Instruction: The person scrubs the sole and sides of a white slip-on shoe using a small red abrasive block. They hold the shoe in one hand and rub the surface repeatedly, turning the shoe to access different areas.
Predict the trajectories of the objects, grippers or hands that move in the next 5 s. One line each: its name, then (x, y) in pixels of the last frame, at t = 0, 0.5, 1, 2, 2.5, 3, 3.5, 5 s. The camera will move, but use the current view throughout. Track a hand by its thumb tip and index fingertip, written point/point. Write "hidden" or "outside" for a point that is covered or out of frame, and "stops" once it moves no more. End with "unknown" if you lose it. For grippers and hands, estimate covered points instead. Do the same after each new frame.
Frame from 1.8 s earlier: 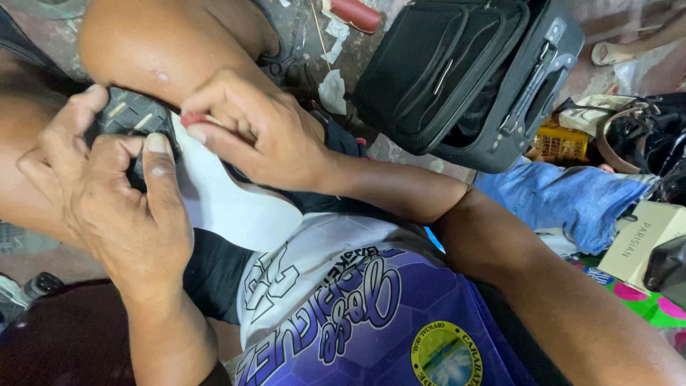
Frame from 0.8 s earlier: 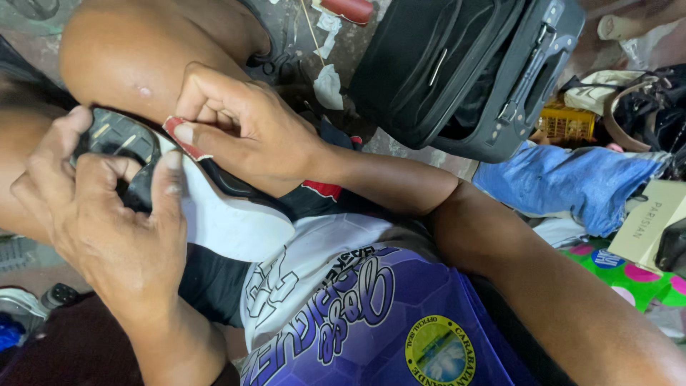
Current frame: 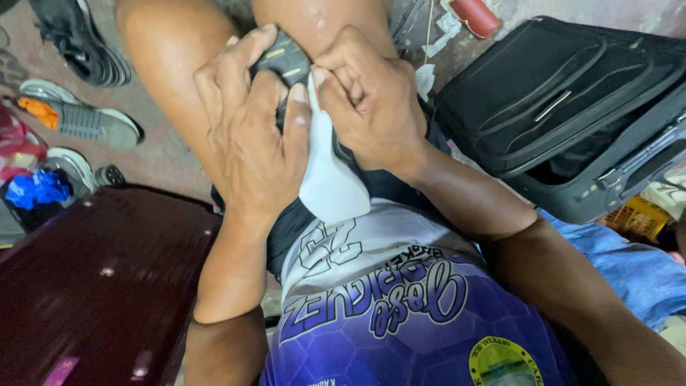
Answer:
white-soled shoe with peeling black outsole: (318, 139) (322, 140) (316, 137) (316, 140) (336, 180) (353, 170) (356, 162) (386, 122)
small red sandpaper piece: (313, 75) (319, 93) (346, 72) (324, 144) (362, 139) hidden hidden hidden
left hand: (298, 94)/(286, 96) (304, 94)/(292, 91) (299, 102)/(285, 109) (308, 106)/(286, 117) (308, 172)/(282, 156) (329, 170)/(292, 128) (311, 176)/(288, 141) (359, 111)/(347, 85)
right hand: (320, 79)/(328, 81) (328, 83)/(333, 81) (339, 51)/(348, 49) (331, 146)/(332, 139) (353, 151)/(349, 146) (359, 145)/(356, 134) (380, 108)/(377, 102) (495, 10)/(478, 5)

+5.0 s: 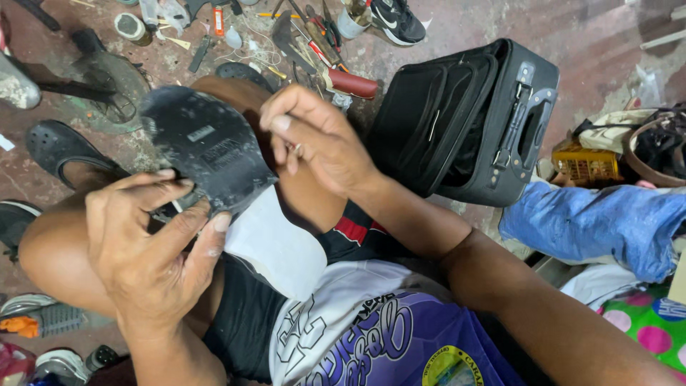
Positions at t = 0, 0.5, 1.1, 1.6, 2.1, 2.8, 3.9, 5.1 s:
white-soled shoe with peeling black outsole: (249, 214) (206, 184) (203, 118) (191, 136) (212, 134) (216, 136) (161, 161) (166, 150)
small red sandpaper piece: hidden hidden (294, 175) (239, 125) (251, 152) (274, 155) (264, 137) (202, 187)
left hand: (223, 217)/(200, 206) (168, 192)/(154, 189) (154, 160)/(144, 151) (196, 171)/(208, 186) (240, 164)/(236, 161) (236, 166)/(233, 164) (190, 196)/(149, 197) (195, 193)/(194, 188)

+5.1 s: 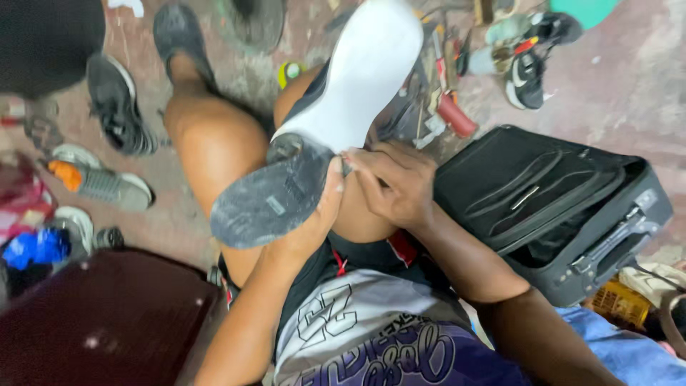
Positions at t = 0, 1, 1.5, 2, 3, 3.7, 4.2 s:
white-soled shoe with peeling black outsole: (338, 113) (331, 125) (332, 124) (333, 125) (317, 140) (321, 140) (308, 130)
small red sandpaper piece: (348, 161) (378, 162) (351, 163) (352, 167) (352, 177) (342, 174) (363, 162)
left hand: (340, 163)/(337, 157) (336, 170)/(330, 164) (339, 167)/(331, 164) (342, 168)/(337, 163) (327, 172)/(327, 167) (327, 176)/(324, 166) (325, 189)/(321, 171)
right hand: (358, 160)/(351, 153) (380, 167)/(381, 159) (359, 164)/(353, 155) (358, 164)/(350, 154) (362, 176)/(361, 167) (354, 177)/(351, 169) (369, 174)/(366, 162)

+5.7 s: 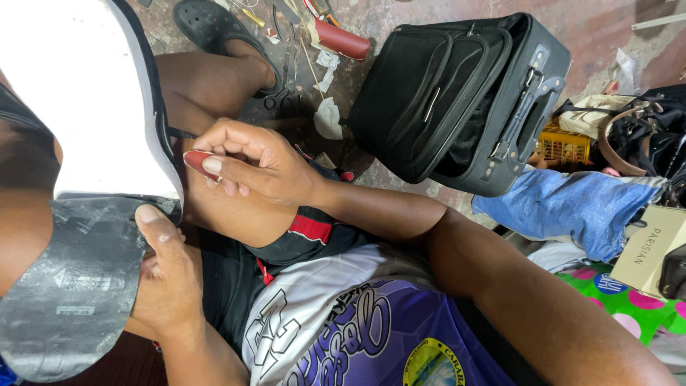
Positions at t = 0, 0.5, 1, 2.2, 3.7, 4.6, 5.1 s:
small red sandpaper piece: (198, 162) (205, 156) (206, 162) (207, 167) (238, 174) (210, 221) (215, 238)
left hand: (147, 213)/(160, 224) (149, 215)/(157, 221) (150, 214)/(160, 222) (149, 214)/(151, 216) (151, 212)/(139, 205) (181, 211)/(159, 215) (204, 235)/(168, 230)
right hand: (210, 165)/(198, 161) (215, 164)/(193, 153) (210, 178)/(194, 160) (212, 180)/(207, 172) (236, 173)/(220, 189) (223, 213)/(213, 205) (218, 226)/(200, 220)

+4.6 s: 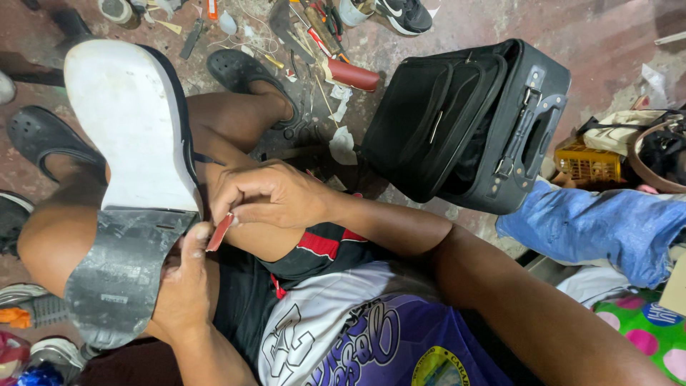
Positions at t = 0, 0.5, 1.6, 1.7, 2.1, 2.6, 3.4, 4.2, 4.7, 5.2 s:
white-soled shoe with peeling black outsole: (145, 180) (147, 177) (151, 174) (152, 173) (154, 178) (155, 189) (150, 200) (160, 196) (160, 202) (168, 195)
small red sandpaper piece: (220, 232) (224, 248) (219, 236) (219, 233) (244, 186) (217, 203) (175, 213) (178, 220) (198, 228) (200, 219)
left hand: (199, 226)/(181, 230) (217, 248)/(188, 244) (211, 236)/(210, 235) (212, 236)/(203, 235) (206, 221)/(205, 237) (180, 221)/(181, 220) (190, 225)/(188, 218) (204, 222)/(186, 211) (195, 229)/(184, 221) (208, 231)/(199, 211)
right hand: (231, 225)/(222, 218) (227, 237)/(212, 231) (218, 250)/(198, 245) (217, 249)/(203, 239) (248, 196)/(241, 184) (222, 202)/(215, 195) (191, 214)/(183, 211) (196, 221)/(185, 218) (203, 228)/(195, 224) (204, 217)/(193, 215)

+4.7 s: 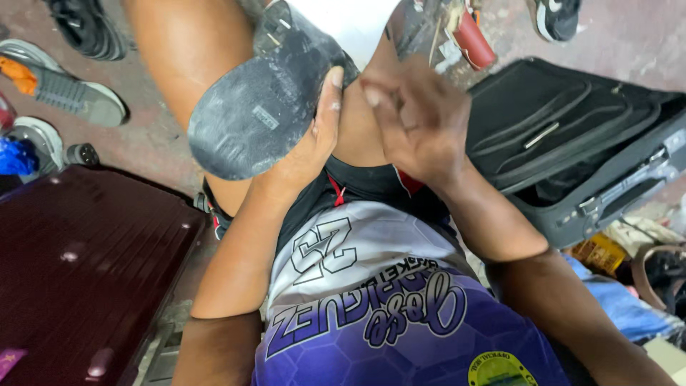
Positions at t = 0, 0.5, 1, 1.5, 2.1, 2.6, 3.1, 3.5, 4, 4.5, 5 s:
white-soled shoe with peeling black outsole: (327, 30) (326, 31) (327, 37) (329, 32) (327, 32) (323, 31) (327, 30) (316, 31) (322, 31) (323, 35) (319, 42)
small red sandpaper piece: (364, 81) (369, 75) (374, 68) (373, 71) (371, 76) (360, 61) (353, 60) (395, 60) (375, 65) (355, 70) (383, 80)
left hand: (340, 83)/(333, 68) (338, 96)/(341, 70) (342, 84)/(342, 69) (344, 79)/(343, 70) (342, 80)/(338, 68) (337, 87)/(335, 68) (341, 82)/(339, 67) (321, 81)/(322, 79) (328, 82)/(330, 82) (334, 87)/(333, 73) (331, 95)/(328, 80)
right hand: (366, 85)/(367, 75) (367, 75)/(364, 65) (368, 75)/(369, 59) (364, 74)/(364, 61) (372, 84)/(369, 68) (367, 77)/(369, 58) (363, 72)/(367, 57) (398, 68)/(394, 50) (376, 111)/(363, 73) (359, 76)/(363, 59) (377, 92)/(379, 76)

